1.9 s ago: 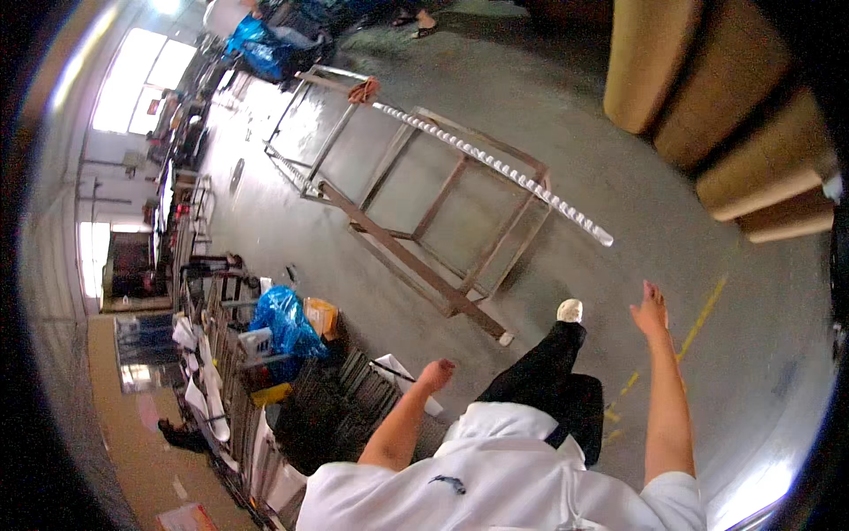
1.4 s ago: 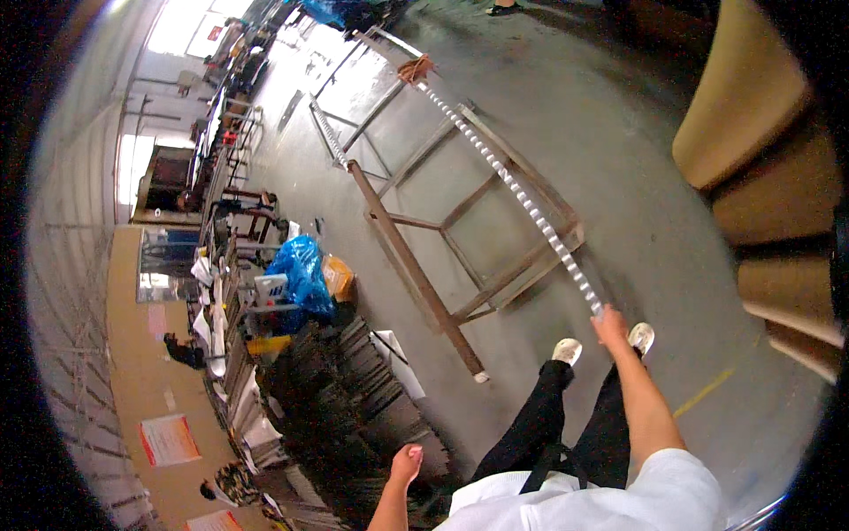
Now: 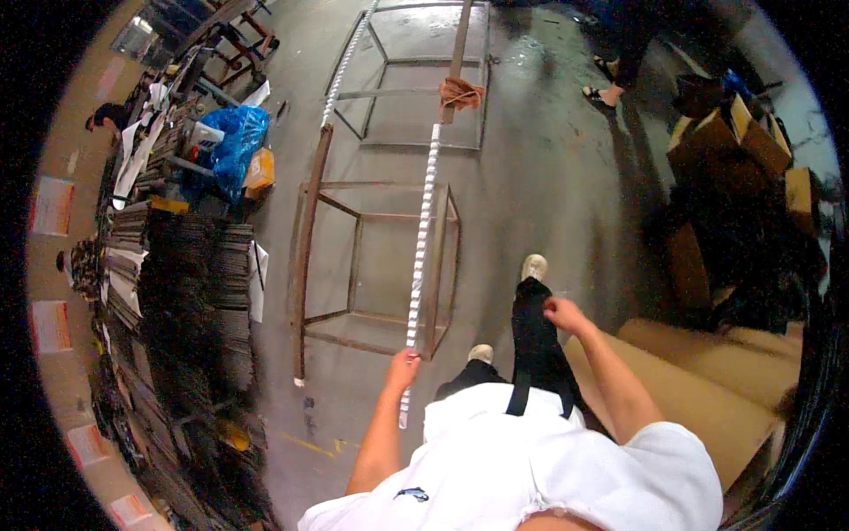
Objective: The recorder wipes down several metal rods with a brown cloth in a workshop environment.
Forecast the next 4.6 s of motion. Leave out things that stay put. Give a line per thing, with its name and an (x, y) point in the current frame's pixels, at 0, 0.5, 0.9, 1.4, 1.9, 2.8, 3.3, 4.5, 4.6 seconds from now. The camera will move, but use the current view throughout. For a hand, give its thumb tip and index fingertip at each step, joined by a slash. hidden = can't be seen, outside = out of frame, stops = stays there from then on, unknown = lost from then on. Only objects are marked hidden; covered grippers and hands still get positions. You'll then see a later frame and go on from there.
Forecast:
brown cloth: (460, 94) (460, 94) (454, 93) (466, 34) (534, 1) outside (598, 1) (644, 13) (643, 16)
left hand: (416, 359)/(415, 355) (487, 365)/(484, 364) (462, 276)/(462, 278) (472, 98)/(475, 109) (498, 15)/(497, 23) (604, 28)/(603, 22) outside outside outside
right hand: (545, 313)/(546, 306) (502, 131)/(506, 128) (469, 96)/(474, 91) (480, 39)/(473, 44) (543, 4)/(541, 7) outside (577, 21)/(567, 14) (624, 30)/(622, 29) (621, 32)/(620, 31)

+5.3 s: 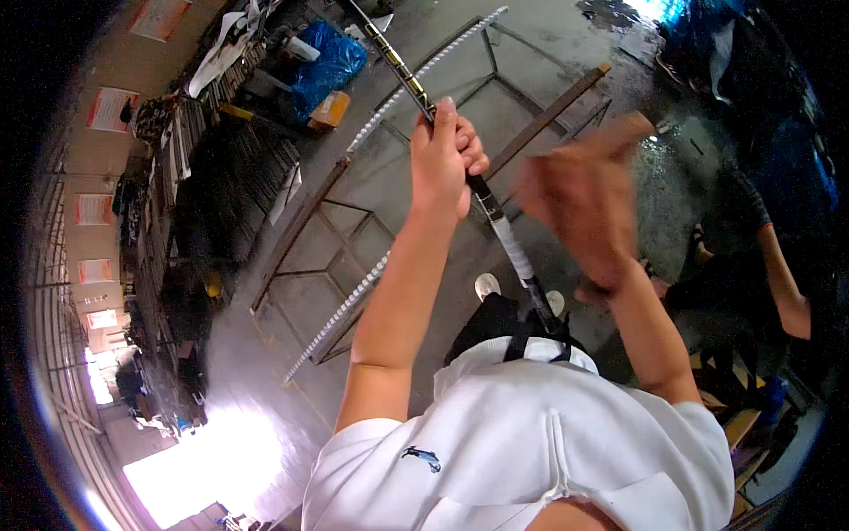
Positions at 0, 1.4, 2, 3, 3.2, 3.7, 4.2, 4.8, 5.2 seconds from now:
brown cloth: (584, 199) (463, 175) (413, 169) outside (400, 65) (408, 48) (394, 232) (446, 298) (465, 284)
black rod with white band: (448, 139) (276, 113) outside (383, 57) (337, 118) (283, 149) (256, 187) (225, 269) (276, 287)
left hand: (446, 98)/(453, 123) (376, 154)/(341, 139) (429, 241)/(408, 234) (413, 388)/(405, 396) (410, 294)/(405, 317) (429, 332)/(418, 338) (423, 276)/(400, 255) (325, 277)/(335, 270) (353, 311)/(356, 318)
right hand: (561, 201)/(552, 174) (444, 151)/(422, 162) (413, 128)/(398, 143) outside (399, 19)/(378, 46) outside (382, 249)/(369, 234) (448, 317)/(443, 312) (443, 280)/(446, 289)

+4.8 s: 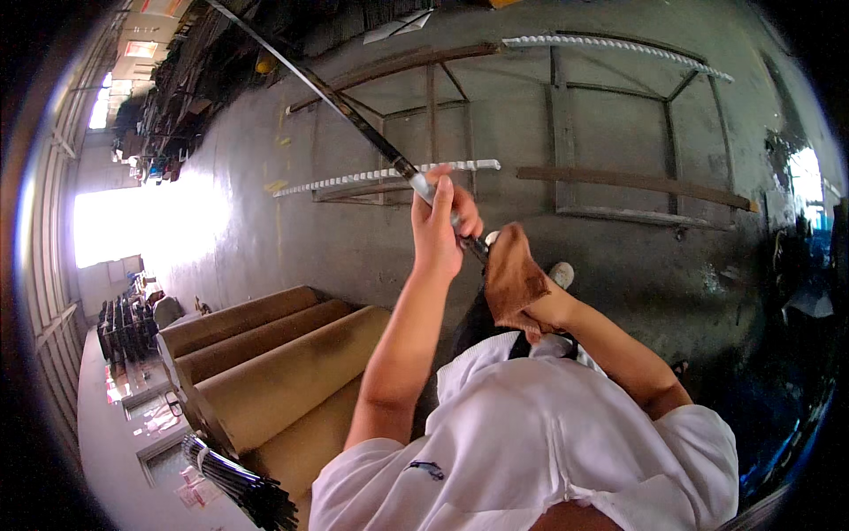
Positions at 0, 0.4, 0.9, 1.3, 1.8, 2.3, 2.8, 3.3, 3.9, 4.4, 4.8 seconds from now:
brown cloth: (513, 276) (536, 276) (481, 250) (461, 241) (555, 339) (633, 404) (635, 387) (605, 367) (591, 328) (600, 367) (606, 385)
black rod with white band: (371, 135) (362, 129) (375, 115) (374, 135) (392, 121) stops
left hand: (428, 170)/(441, 167) (395, 186)/(392, 194) (391, 208)/(381, 200) (405, 212)/(401, 201) (478, 208)/(480, 205) (490, 250)/(490, 249) (491, 250)/(492, 248) (490, 237)/(489, 236) (490, 237)/(491, 236) (511, 252)/(509, 247) (541, 256)/(541, 249)
right hand: (504, 297)/(498, 281) (520, 253)/(512, 259) (494, 229)/(484, 225) (473, 221)/(459, 209) (585, 340)/(568, 307) (651, 399)/(651, 382) (663, 375)/(654, 371) (616, 359)/(608, 356) (616, 312)/(603, 301) (626, 353)/(607, 348) (630, 377)/(626, 367)

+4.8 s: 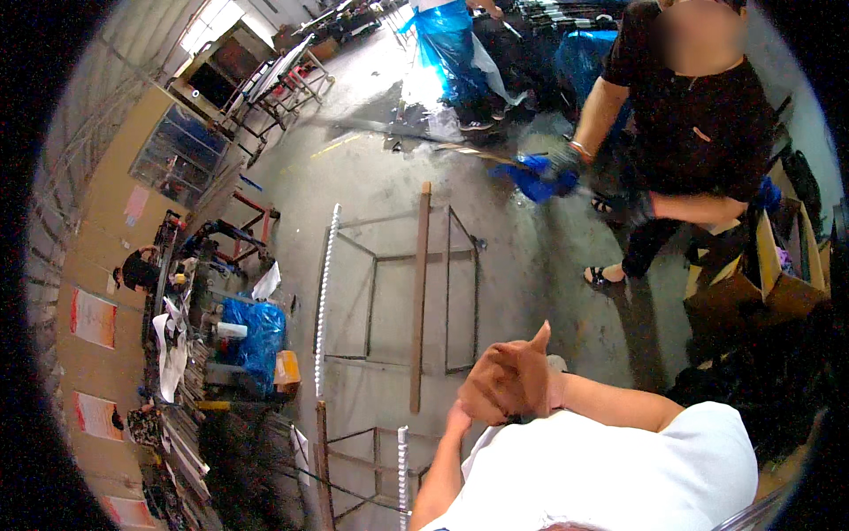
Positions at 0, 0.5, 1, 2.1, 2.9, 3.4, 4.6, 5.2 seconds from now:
brown cloth: (508, 380) (544, 362) (615, 315) (466, 367) (457, 349) (401, 386) (417, 365) (420, 218)
black rod with white band: (478, 153) (478, 153) (482, 212) (327, 345) (296, 400) (336, 347) (392, 314) (430, 337)
left hand: (475, 404)/(472, 403) (493, 300)/(496, 297) (486, 231)/(496, 228) (358, 324)/(366, 324) (394, 373)/(391, 373) (435, 436)/(416, 437) (461, 471)/(445, 478) outside
right hand: (502, 357)/(486, 368) (539, 334)/(527, 347) (602, 302)/(592, 304) (451, 372)/(448, 375) (439, 346)/(441, 365) (387, 367)/(386, 362) (404, 349)/(400, 355) (403, 173)/(401, 188)

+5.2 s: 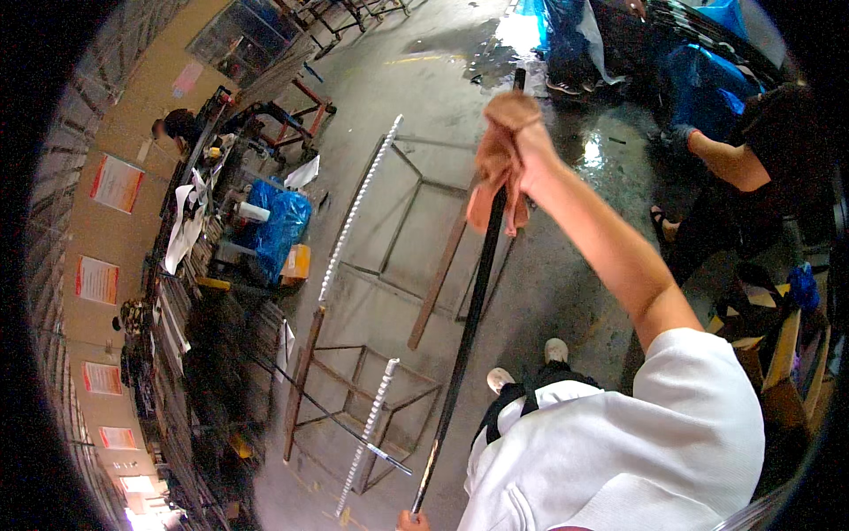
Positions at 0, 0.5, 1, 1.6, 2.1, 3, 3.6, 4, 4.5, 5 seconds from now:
brown cloth: (504, 157) (456, 147) (413, 345) (416, 381) (458, 434) (447, 426) (473, 398) (576, 366) (649, 265) (514, 317)
black rod with white band: (478, 292) (451, 308) (397, 283) (343, 337) (288, 420) (340, 425) stops
black rod with white band: hidden hidden hidden hidden hidden hidden (480, 196) (500, 226) (374, 212) (387, 228)
left hand: (423, 507)/(416, 511) (448, 477)/(438, 477) (458, 375)/(430, 363) (464, 399)/(448, 381) (349, 405)/(360, 406) (386, 456)/(375, 458) (448, 389)/(445, 382) (561, 240)/(565, 234) (453, 214)/(455, 218) (461, 271)/(463, 278)
right hand: (501, 102)/(494, 117) (451, 65)/(460, 93) (392, 310)/(399, 321) (408, 380)/(403, 372) (458, 435)/(459, 432) (439, 385)/(438, 404) (500, 366)/(465, 375) (605, 367)/(587, 350) (679, 246)/(622, 243) (495, 326)/(485, 316)

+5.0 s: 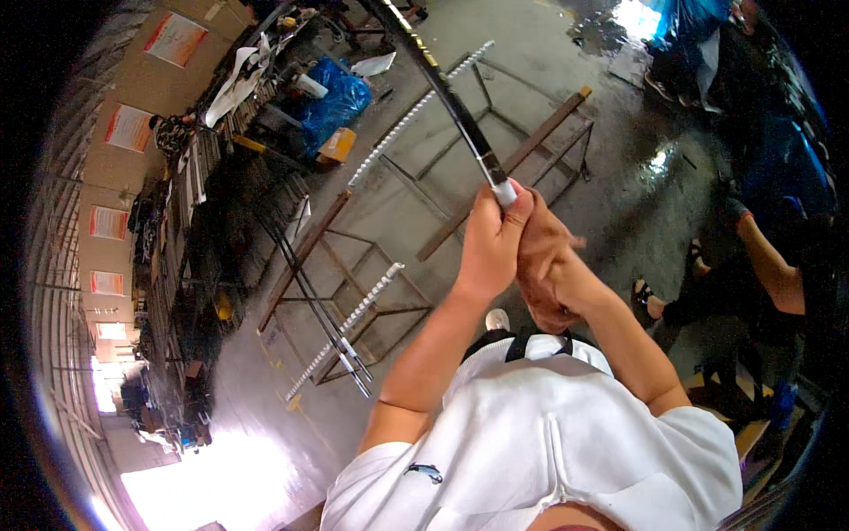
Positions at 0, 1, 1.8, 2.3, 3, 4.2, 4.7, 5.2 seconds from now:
brown cloth: (544, 263) (531, 220) (706, 41) (707, 68) hidden (482, 358) (476, 327) (404, 317)
black rod with white band: (462, 117) (588, 155) (584, 234) (595, 268) (528, 248) (318, 279) (322, 300) (328, 313)
left hand: (519, 189)/(515, 198) (520, 290)/(512, 274) (399, 418)/(393, 420) (405, 445)/(400, 442) (438, 384)/(433, 370) (372, 300)/(379, 292) (364, 339)/(362, 345) (368, 346)/(357, 342)
right hand: (523, 262)/(517, 248) (549, 203)/(539, 198) (727, 18)/(709, 10) (747, 27)/(737, 45) outside/(558, 0) (478, 370)/(472, 364) (467, 301)/(466, 307) (412, 297)/(406, 295)

